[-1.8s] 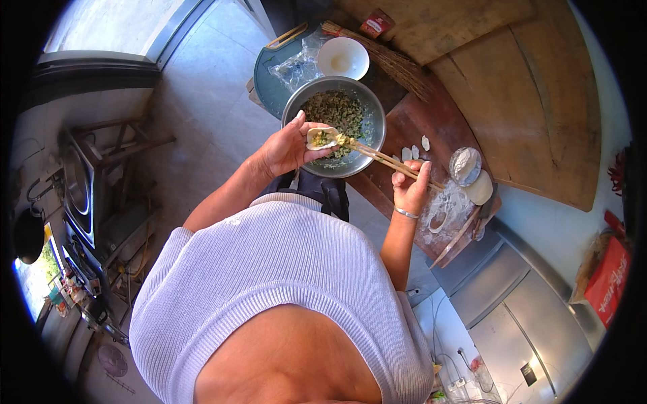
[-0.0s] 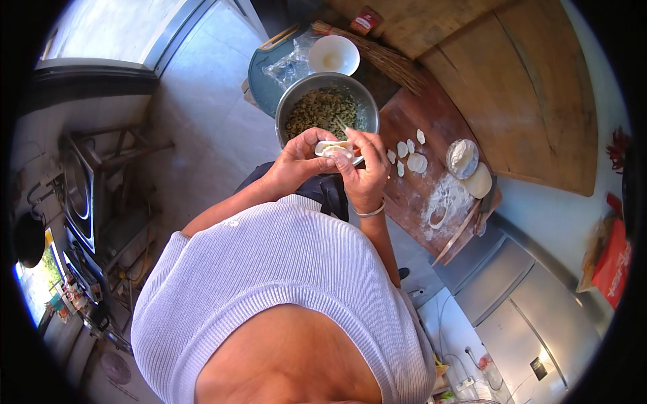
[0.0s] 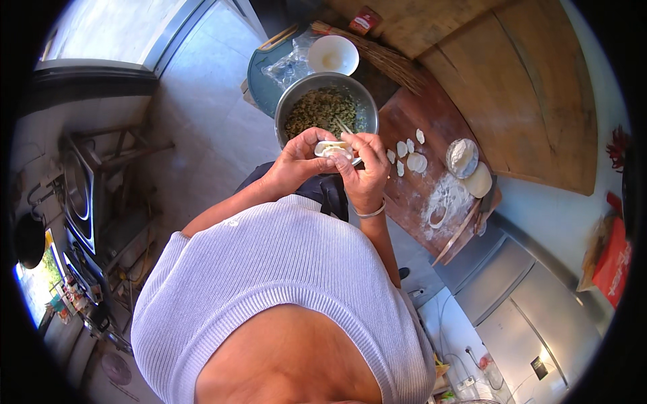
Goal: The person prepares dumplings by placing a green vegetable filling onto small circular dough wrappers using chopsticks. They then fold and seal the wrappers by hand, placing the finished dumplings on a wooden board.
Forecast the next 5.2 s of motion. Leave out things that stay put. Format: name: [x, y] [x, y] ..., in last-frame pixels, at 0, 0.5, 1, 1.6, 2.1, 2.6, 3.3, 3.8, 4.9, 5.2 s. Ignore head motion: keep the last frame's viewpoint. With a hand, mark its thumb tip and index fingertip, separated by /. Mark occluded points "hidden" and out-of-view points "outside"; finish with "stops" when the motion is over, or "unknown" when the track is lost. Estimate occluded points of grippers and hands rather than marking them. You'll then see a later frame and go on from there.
dumpling wrapper / dumpling: [334, 148] [331, 154] [338, 142] [352, 153] [365, 153] [360, 146] [358, 140] [370, 141] [409, 129] [409, 129]
left hand: [334, 159]/[335, 142] [339, 165]/[339, 145] [324, 144]/[330, 132] [339, 159]/[342, 147] [351, 169]/[355, 148] [347, 150]/[354, 140] [347, 149]/[351, 138] [362, 143]/[373, 124] [337, 148]/[344, 131] [340, 151]/[346, 136]
right hand: [335, 154]/[346, 141] [341, 158]/[350, 150] [343, 154]/[361, 130] [366, 162]/[377, 147] [373, 167]/[376, 154] [365, 158]/[372, 147] [364, 145]/[366, 139] [380, 148]/[387, 136] [419, 159]/[424, 158] [404, 168]/[416, 165]

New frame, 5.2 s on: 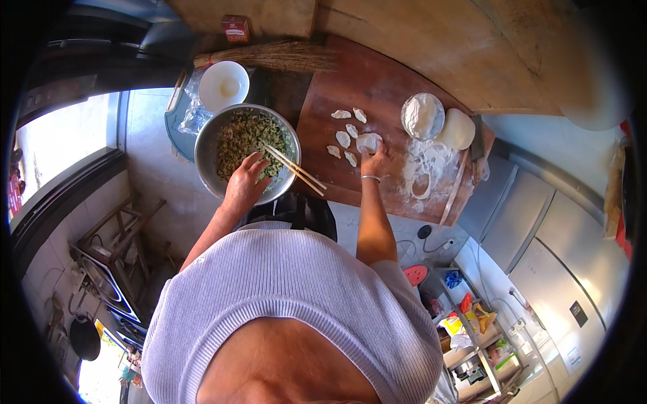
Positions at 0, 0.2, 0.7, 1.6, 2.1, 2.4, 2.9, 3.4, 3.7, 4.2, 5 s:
pair of wooden chopsticks: [293, 168] [293, 168] [293, 168] [293, 168] [293, 168] [293, 168] [287, 162] [284, 154] [274, 155] [281, 160] [281, 159]
dumpling wrapper / dumpling: [368, 143] [368, 144] [369, 146] [374, 151] [310, 177] [225, 195] [217, 209] [204, 209] [202, 207] stops
left hand: [268, 181]/[267, 163] [264, 183]/[264, 165] [259, 191]/[259, 173] [262, 196]/[263, 179] [261, 177]/[279, 167] [221, 162]/[249, 157] [238, 186]/[239, 183] [216, 187]/[220, 181] [210, 187]/[215, 182] [212, 194]/[214, 179] [213, 197]/[213, 180]
right hand: [364, 149]/[377, 141] [367, 147]/[377, 143] [372, 144]/[376, 147] [379, 150]/[379, 150] [327, 167]/[325, 160] [267, 205]/[266, 197] [293, 154]/[294, 155] [281, 147]/[283, 145] [274, 142]/[272, 147] [294, 144]/[290, 151] [287, 143]/[283, 150]

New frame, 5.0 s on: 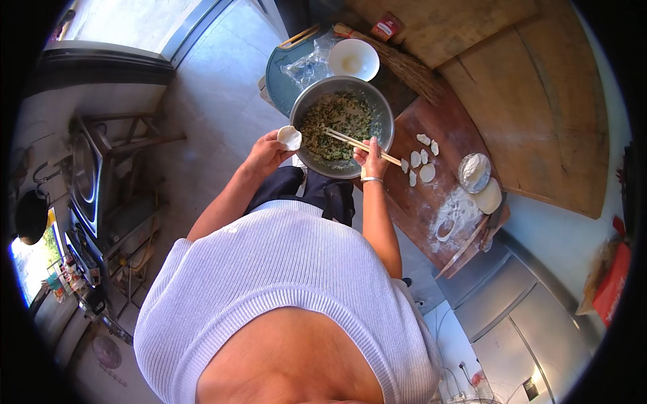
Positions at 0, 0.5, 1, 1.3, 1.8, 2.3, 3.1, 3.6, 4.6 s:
pair of wooden chopsticks: [364, 147] [373, 167] [373, 181] [383, 167] [376, 170] [377, 170] [388, 172] [384, 169] [391, 157]
dumpling wrapper / dumpling: [289, 138] [315, 135] [330, 130] [323, 137] [333, 150] [331, 152] [326, 147] [334, 150] [317, 135]
left hand: [285, 144]/[294, 129] [314, 141]/[321, 126] [326, 134]/[334, 121] [318, 142]/[330, 127] [298, 112]/[342, 139] [301, 112]/[340, 143] [304, 116]/[336, 135] [306, 117]/[343, 138] [289, 106]/[327, 122]
right hand: [375, 137]/[365, 141] [390, 165]/[380, 164] [373, 184]/[376, 179] [421, 177]/[404, 176] [411, 167]/[394, 169] [412, 169]/[394, 173] [422, 173]/[408, 176] [408, 165]/[393, 169] [425, 168]/[415, 166]

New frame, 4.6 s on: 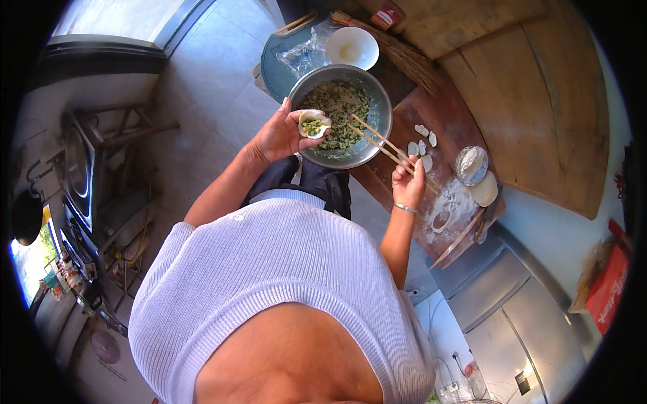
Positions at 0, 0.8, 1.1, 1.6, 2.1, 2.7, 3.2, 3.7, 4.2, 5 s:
pair of wooden chopsticks: [392, 153] [359, 130] stops
dumpling wrapper / dumpling: [313, 125] [331, 131] [336, 135] [333, 146] [335, 154] [348, 146] [349, 149] [354, 148] [347, 147] [362, 146]
left hand: [285, 95]/[324, 112] [325, 129]/[338, 121] [323, 122]/[342, 122] [327, 137]/[342, 137] [341, 171]/[348, 152] [336, 148]/[342, 137] [334, 144]/[344, 139] [335, 142]/[341, 138] [336, 155]/[341, 136] [354, 151]/[359, 144]
right hand: [423, 160]/[413, 158] [366, 168]/[367, 166] [350, 168]/[364, 161] [334, 164]/[339, 158] [340, 155]/[350, 149] [346, 151]/[363, 129] [364, 160]/[376, 141] [366, 161]/[376, 135] [353, 156]/[358, 148] [366, 154]/[371, 143]

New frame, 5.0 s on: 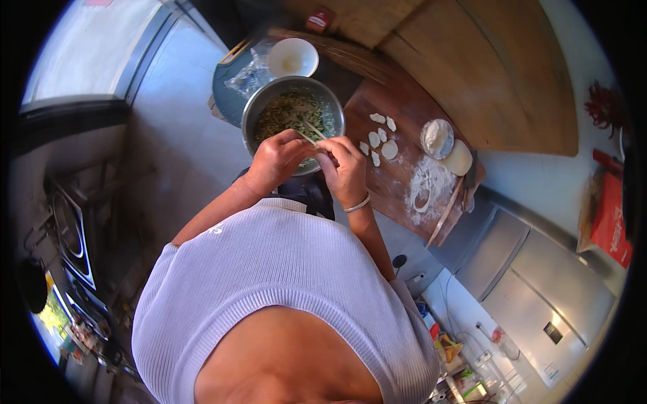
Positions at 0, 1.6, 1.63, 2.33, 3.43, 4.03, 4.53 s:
pair of wooden chopsticks: [314, 132] [314, 132] [314, 132] [332, 139] [303, 137] stops
dumpling wrapper / dumpling: [314, 148] [369, 124] stops
dumpling wrapper / dumpling: [389, 149] [355, 141] [343, 139] [249, 147] [243, 160] [234, 148] [243, 154]
left hand: [307, 155]/[310, 147] [300, 141]/[304, 142] [299, 139]/[304, 139] [242, 141]/[244, 142] [240, 159]/[242, 154] [230, 144]/[234, 142] [238, 149]/[247, 143]
right hand: [319, 155]/[321, 144] [357, 140]/[364, 145] [346, 141]/[353, 144] [341, 135]/[340, 135] [307, 125]/[301, 132] [325, 125]/[316, 131] [315, 126]/[307, 133]

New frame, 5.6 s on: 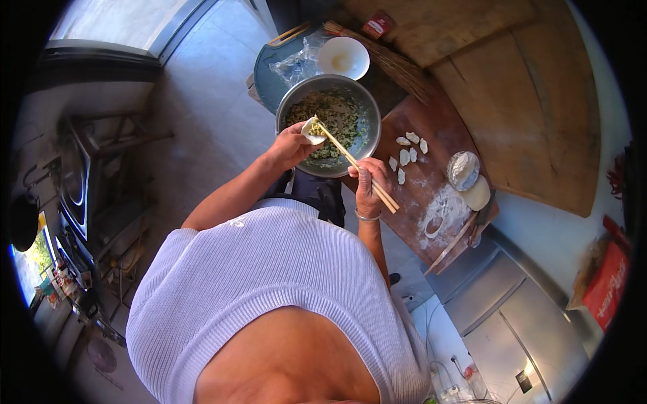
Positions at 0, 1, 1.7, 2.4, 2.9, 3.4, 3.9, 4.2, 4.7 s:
pair of wooden chopsticks: [356, 165] [383, 167] [376, 159] [372, 162] [362, 157] [344, 142] [344, 142] [344, 142] [361, 159]
dumpling wrapper / dumpling: [314, 130] [311, 126] [317, 135] [317, 144] [316, 142] [323, 146] [319, 159] [318, 151] [318, 143]
left hand: [313, 138]/[320, 121] [307, 135]/[316, 114] [308, 143]/[322, 125] [307, 153]/[323, 136] [317, 151]/[323, 133] [324, 154]/[330, 141] [325, 170]/[330, 152] [322, 162]/[326, 144] [308, 145]/[321, 132]
right hand: [365, 165]/[359, 165] [408, 168]/[395, 167] [411, 161]/[393, 162] [408, 156]/[391, 161] [374, 169]/[372, 165] [351, 189]/[353, 186] [322, 166]/[332, 151] [333, 166]/[348, 154] [368, 165]/[372, 161]

